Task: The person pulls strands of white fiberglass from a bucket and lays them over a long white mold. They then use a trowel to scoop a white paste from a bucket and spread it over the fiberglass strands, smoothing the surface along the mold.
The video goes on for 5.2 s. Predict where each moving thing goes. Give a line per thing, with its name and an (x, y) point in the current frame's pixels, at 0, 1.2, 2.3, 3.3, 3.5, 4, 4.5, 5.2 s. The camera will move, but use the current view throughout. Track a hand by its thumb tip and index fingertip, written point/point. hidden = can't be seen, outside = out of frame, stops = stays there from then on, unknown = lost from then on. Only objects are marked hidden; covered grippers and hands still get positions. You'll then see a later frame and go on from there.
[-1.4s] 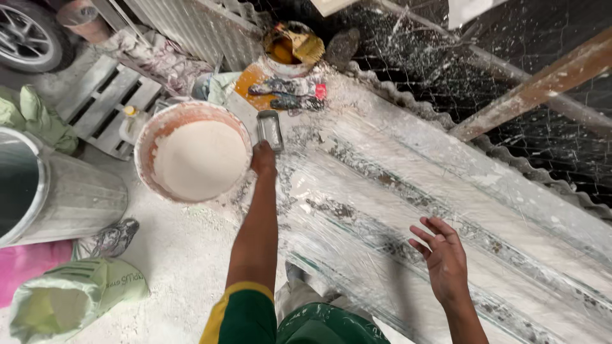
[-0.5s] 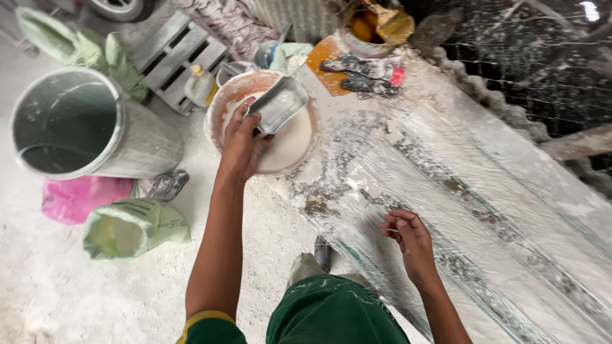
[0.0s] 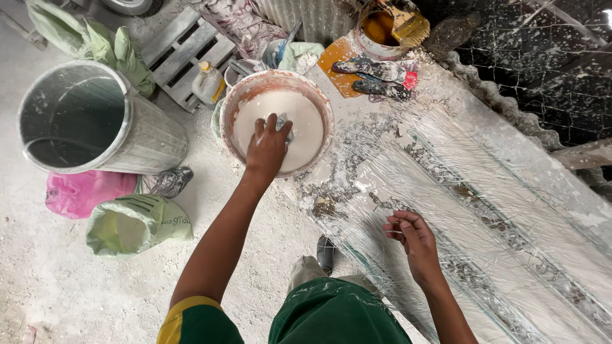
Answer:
metal scoop: (282, 127) (275, 120) (288, 123) (330, 104) (400, 109) (441, 127) (428, 123) (442, 134)
left hand: (283, 145)/(289, 122) (281, 127)/(275, 107) (271, 125)/(271, 113) (302, 108)/(308, 100) (373, 108)/(378, 101) (424, 118)/(427, 115) (417, 115)/(418, 109) (432, 126)/(433, 118)
right hand: (405, 221)/(395, 214) (408, 224)/(399, 217) (405, 220)/(395, 213) (433, 236)/(423, 228) (461, 258)/(452, 248) (502, 333)/(499, 321) (499, 323)/(495, 312) (499, 328)/(495, 316)

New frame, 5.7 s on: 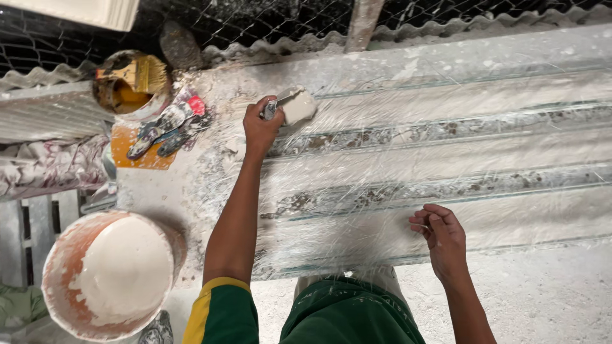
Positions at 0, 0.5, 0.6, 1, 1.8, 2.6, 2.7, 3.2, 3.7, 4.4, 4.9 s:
metal scoop: (295, 107) (367, 96) (384, 94) (459, 79) outside outside outside outside outside outside outside
left hand: (280, 110)/(274, 98) (355, 95)/(347, 83) (371, 93)/(365, 81) (451, 78)/(444, 66) outside outside outside outside outside outside outside
right hand: (434, 216)/(425, 207) (509, 227)/(500, 217) (530, 226)/(521, 217) outside outside outside outside outside outside outside outside

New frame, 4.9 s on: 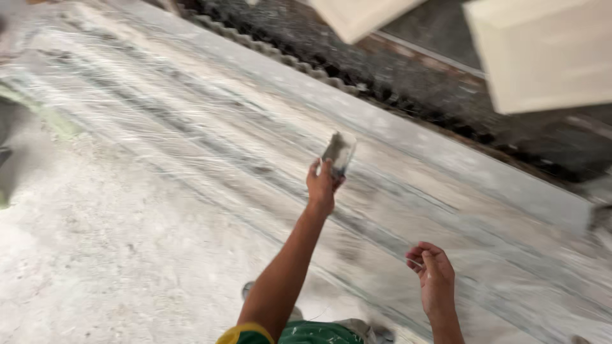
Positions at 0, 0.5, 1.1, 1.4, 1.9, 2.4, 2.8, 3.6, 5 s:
metal scoop: (337, 156) (156, 143) outside outside (6, 54) outside outside (50, 20) (90, 50)
left hand: (327, 158)/(322, 155) (143, 153)/(151, 149) outside outside (7, 37)/(5, 39) outside outside (25, 13)/(44, 17) (77, 44)/(86, 43)
right hand: (427, 252)/(421, 245) (230, 164)/(228, 163) (95, 78)/(94, 79) (76, 69)/(78, 68) (48, 61)/(52, 61) (52, 64)/(56, 63) (57, 69)/(61, 68) (78, 103)/(85, 101) (78, 117)/(86, 115)

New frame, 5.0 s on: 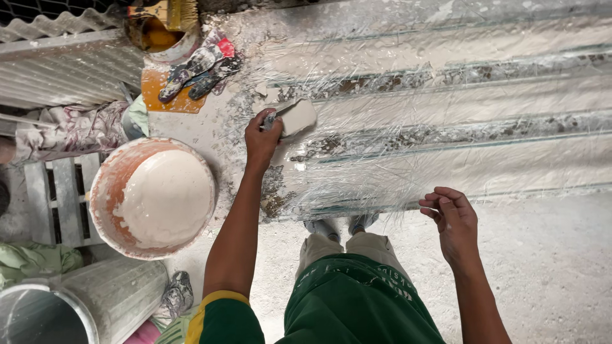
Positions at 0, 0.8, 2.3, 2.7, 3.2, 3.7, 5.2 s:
metal scoop: (295, 117) (393, 106) outside outside outside outside outside
left hand: (280, 120)/(275, 111) (381, 104)/(375, 93) outside outside outside outside outside
right hand: (444, 198)/(436, 190) (527, 221)/(520, 210) outside outside outside outside outside

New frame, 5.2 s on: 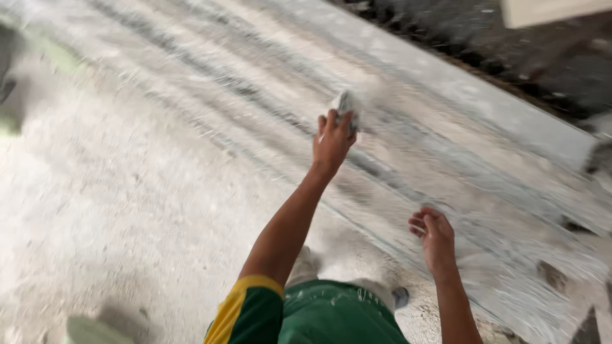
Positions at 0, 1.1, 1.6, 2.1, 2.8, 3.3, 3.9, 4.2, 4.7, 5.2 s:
metal scoop: (344, 110) (81, 5) outside outside outside outside outside outside outside (126, 31)
left hand: (354, 134)/(350, 114) (62, 13)/(79, 20) outside outside outside outside outside outside outside (114, 16)/(124, 13)
right hand: (429, 217)/(423, 211) (160, 42)/(159, 43) (78, 4)/(80, 7) outside outside/(42, 1) (26, 18)/(37, 18) (30, 61)/(43, 60) (26, 75)/(40, 74) (34, 84)/(47, 83) (105, 165)/(120, 162)

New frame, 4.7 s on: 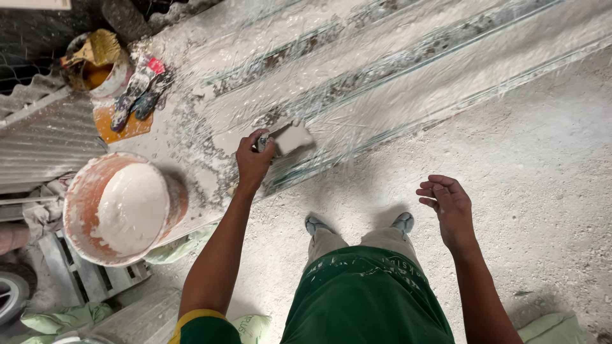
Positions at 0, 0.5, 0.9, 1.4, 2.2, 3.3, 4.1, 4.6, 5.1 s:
metal scoop: (289, 140) (402, 77) (542, 12) outside outside outside (414, 106) (282, 160) (264, 162)
left hand: (272, 140)/(269, 132) (388, 74)/(380, 67) (533, 8)/outside outside outside outside (431, 109)/(418, 105) (300, 164)/(279, 160) (287, 163)/(263, 157)
right hand: (439, 185)/(430, 179) (579, 159)/(565, 152) outside outside outside outside (551, 40)/(538, 43) (450, 67)/(439, 68) (407, 84)/(397, 84)

